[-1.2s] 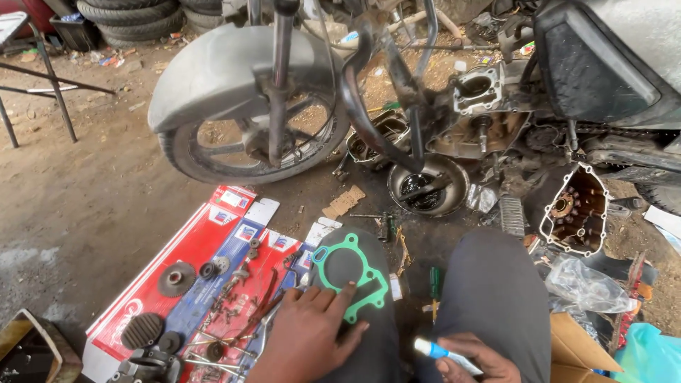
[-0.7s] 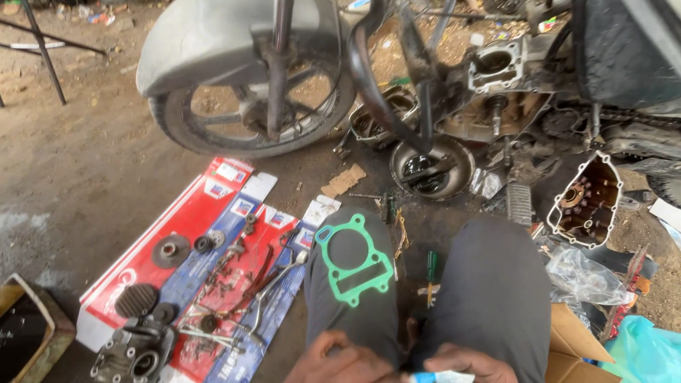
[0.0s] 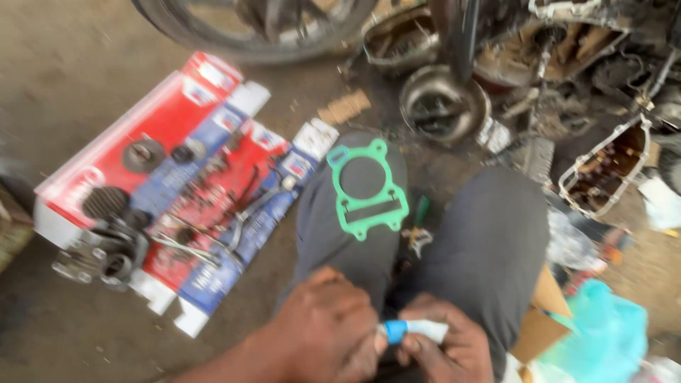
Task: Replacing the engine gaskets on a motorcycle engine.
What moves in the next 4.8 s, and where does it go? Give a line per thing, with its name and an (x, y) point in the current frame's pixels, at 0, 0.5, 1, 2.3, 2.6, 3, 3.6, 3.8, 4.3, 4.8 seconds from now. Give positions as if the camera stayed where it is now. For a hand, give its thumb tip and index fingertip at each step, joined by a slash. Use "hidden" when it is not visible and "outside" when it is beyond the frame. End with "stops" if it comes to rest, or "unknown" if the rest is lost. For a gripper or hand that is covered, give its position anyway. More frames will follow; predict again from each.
green engine gasket: (367, 189) (367, 189) (367, 189) (367, 189) (364, 198) (384, 218) (406, 221) (407, 223) (399, 221) (393, 209)
blue and white sealant tube: (414, 331) (405, 332) (391, 321) (431, 168) (429, 166) (451, 170) (468, 176) (463, 178) (464, 180) (462, 185)
small white tube cap: (381, 330) (372, 320) (348, 313) (348, 220) (349, 182) (375, 186) (404, 186) (406, 188) (400, 183) (391, 169)
left hand: (380, 346)/(357, 335) (369, 298)/(352, 346) (346, 297)/(339, 339) (353, 232)/(349, 212) (355, 191)/(350, 177) (380, 197)/(375, 184) (410, 195)/(408, 181) (415, 198)/(412, 184) (409, 189)/(409, 182) (397, 177)/(400, 168)
right hand: (404, 340)/(402, 322) (394, 355)/(402, 350) (399, 344)/(397, 337) (434, 169)/(434, 158) (431, 165)/(434, 152) (451, 170)/(457, 157) (464, 177)/(476, 168) (458, 175)/(469, 167) (457, 178)/(469, 171) (457, 184)/(467, 176)

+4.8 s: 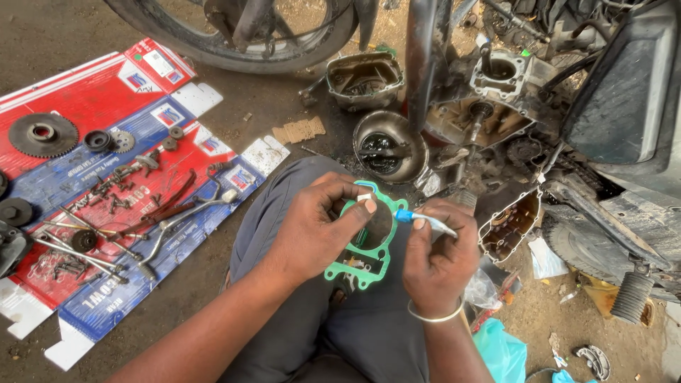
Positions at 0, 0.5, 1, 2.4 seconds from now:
green engine gasket: (364, 236) (362, 220) stops
blue and white sealant tube: (425, 221) (417, 233) (440, 235) (430, 233)
small white tube cap: (364, 198) (353, 182) stops
left hand: (370, 206)/(370, 199) (357, 187)/(365, 189) stops
right hand: (420, 220)/(430, 214) (412, 231)/(420, 224) (437, 234)/(448, 231) (430, 232)/(440, 231)

